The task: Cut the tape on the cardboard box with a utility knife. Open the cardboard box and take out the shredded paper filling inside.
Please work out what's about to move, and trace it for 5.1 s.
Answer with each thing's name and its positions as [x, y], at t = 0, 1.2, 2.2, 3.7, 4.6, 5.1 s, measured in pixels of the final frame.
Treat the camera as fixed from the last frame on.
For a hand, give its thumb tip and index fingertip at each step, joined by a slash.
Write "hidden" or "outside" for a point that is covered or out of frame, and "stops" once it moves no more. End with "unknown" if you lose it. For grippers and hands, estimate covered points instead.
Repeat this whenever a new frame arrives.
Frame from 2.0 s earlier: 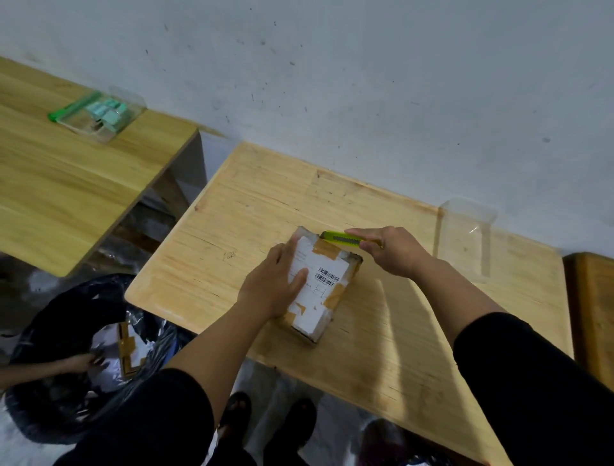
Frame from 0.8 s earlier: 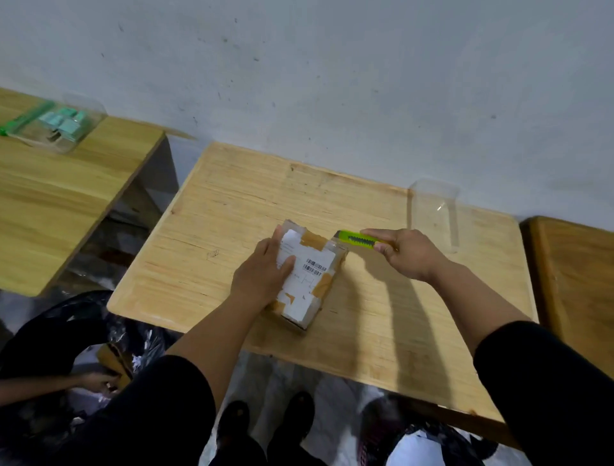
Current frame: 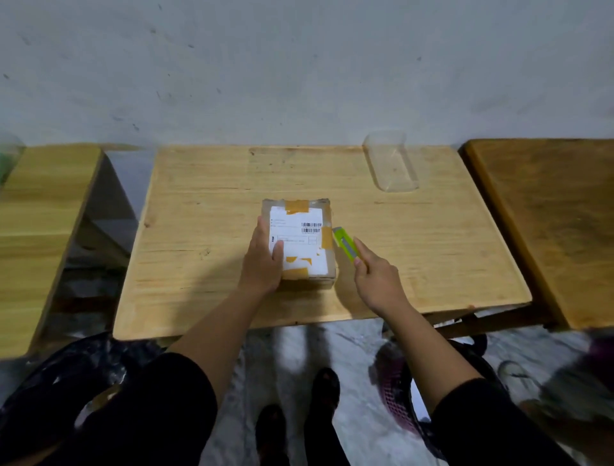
cardboard box with white label: [298, 241] [299, 242] [299, 241] [296, 241] [288, 238] [278, 240]
green and yellow utility knife: [349, 248] [312, 282] [364, 252] [362, 239] stops
left hand: [278, 239]/[258, 215] [275, 238]/[258, 215] [275, 237]/[258, 213] [275, 235]/[256, 212] [268, 265]/[239, 232] [274, 268]/[227, 226]
right hand: [357, 258]/[354, 234] [333, 277]/[307, 263] [372, 252]/[359, 230] [363, 249]/[372, 239] [316, 221]/[328, 198] [305, 264]/[317, 240]

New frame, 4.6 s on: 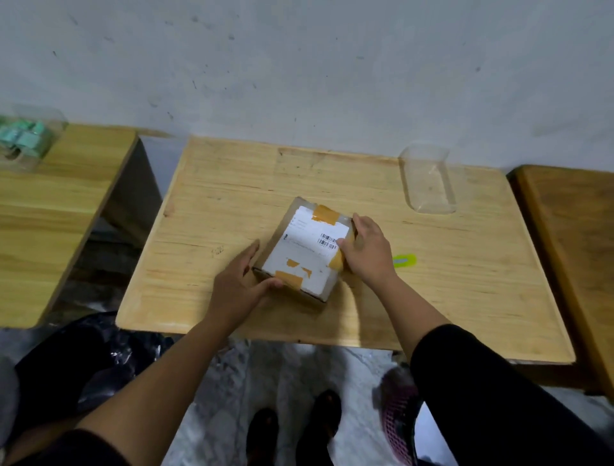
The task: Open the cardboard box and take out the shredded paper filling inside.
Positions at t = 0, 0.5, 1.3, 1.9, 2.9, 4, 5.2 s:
cardboard box with white label: [306, 250] [294, 251] [294, 251] [292, 251] [296, 239] stops
white shredded paper: hidden hidden hidden [294, 270] [300, 250] [297, 259] [412, 204]
left hand: [281, 277]/[256, 237] [287, 281]/[245, 229] [292, 288]/[244, 227] [289, 285]/[248, 227] [300, 276]/[294, 213] [298, 269]/[296, 236] [404, 228]/[419, 171]
right hand: [339, 236]/[356, 212] [320, 282]/[337, 257] [323, 274]/[332, 264] [330, 251]/[333, 249] [305, 279]/[306, 217] [307, 266]/[298, 223] [403, 236]/[413, 191]

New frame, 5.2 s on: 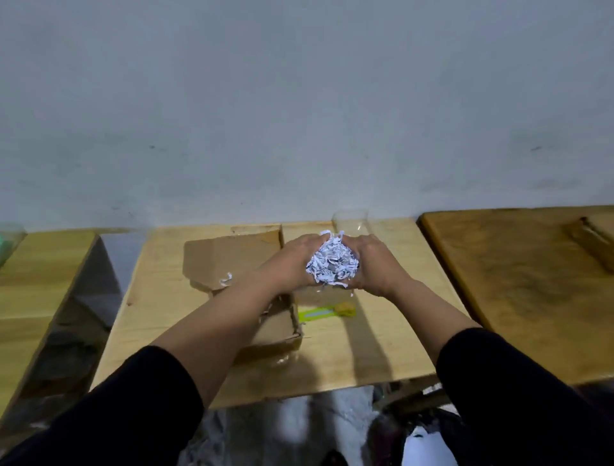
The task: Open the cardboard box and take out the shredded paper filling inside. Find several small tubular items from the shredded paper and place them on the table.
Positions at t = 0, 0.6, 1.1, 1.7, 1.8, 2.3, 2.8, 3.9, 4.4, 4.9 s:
white shredded paper: [332, 260] [397, 293] [394, 281] [384, 288] stops
left hand: [330, 279]/[333, 235] [389, 301]/[388, 274] [386, 284]/[378, 255] [364, 268]/[353, 254] [346, 266]/[336, 251] [240, 293]/[238, 267] [224, 290]/[226, 286] [226, 317]/[208, 281] [231, 326]/[207, 281] [253, 268]/[261, 254]
right hand: [331, 285]/[333, 250] [396, 305]/[395, 286] [401, 290]/[400, 260] [384, 261]/[380, 243] [362, 262]/[357, 243] [262, 299]/[254, 281] [261, 314]/[255, 308] [226, 329]/[224, 309] [248, 308]/[242, 308] [309, 273]/[303, 272]

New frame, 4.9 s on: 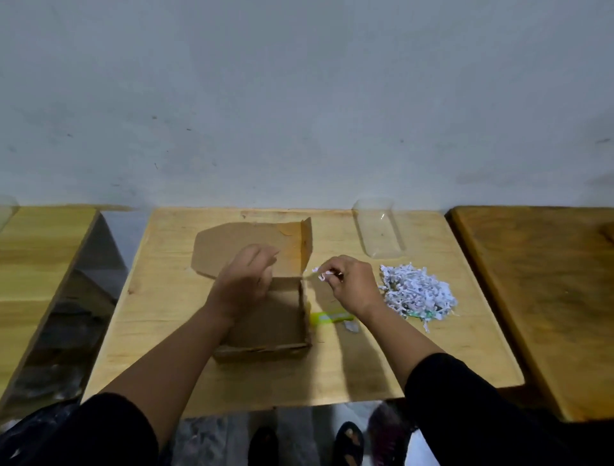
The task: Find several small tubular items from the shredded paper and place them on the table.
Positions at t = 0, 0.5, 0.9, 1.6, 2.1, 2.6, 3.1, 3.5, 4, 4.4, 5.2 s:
white shredded paper: [416, 293] [418, 286] [418, 288] [413, 268] [412, 268] [396, 270] [391, 278] stops
teal tube with brown cardboard pack: hidden hidden hidden [416, 288] [416, 288] [420, 292] [414, 292] [415, 293] [435, 254] [428, 241] [426, 239]
left hand: [266, 268]/[276, 252] [422, 304]/[408, 269] [416, 299]/[411, 269] [398, 266]/[407, 252] [402, 282]/[407, 262] [400, 283]/[393, 277] [405, 300]/[400, 277] [399, 306]/[393, 279] [397, 308]/[395, 280] [395, 313]/[392, 284] [434, 323]/[419, 300]
right hand: [329, 276]/[322, 274] [419, 301]/[420, 268] [426, 297]/[419, 276] [422, 267]/[413, 251] [428, 277]/[425, 272] [428, 293]/[423, 285] [435, 292]/[429, 284] [443, 291]/[435, 283] [459, 267]/[458, 260] [448, 249]/[447, 246] [433, 309]/[435, 293]

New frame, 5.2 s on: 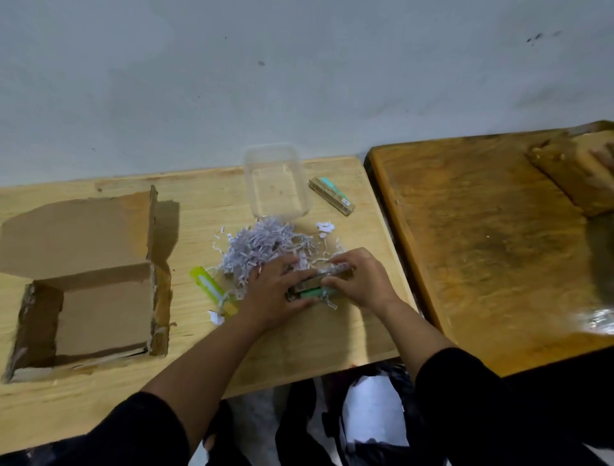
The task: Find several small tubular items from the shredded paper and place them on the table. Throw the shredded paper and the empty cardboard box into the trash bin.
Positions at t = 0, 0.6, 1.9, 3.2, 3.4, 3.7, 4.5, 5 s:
white shredded paper: [267, 251] [267, 251] [267, 251] [294, 263] [292, 264] [302, 260] outside outside
teal tube with brown cardboard pack: [318, 286] [322, 285] [336, 209] stops
left hand: [316, 298]/[312, 269] [305, 302]/[304, 269] [308, 301]/[303, 272] [291, 275]/[285, 240] [288, 276]/[285, 247] [292, 268]/[299, 244] outside/[472, 449] outside/[441, 428]
right hand: [321, 279]/[329, 259] [354, 282]/[349, 262] [358, 217]/[357, 212] [298, 280]/[293, 239] [303, 272]/[295, 243] [307, 269]/[308, 242] outside/[490, 448] outside/[485, 447]

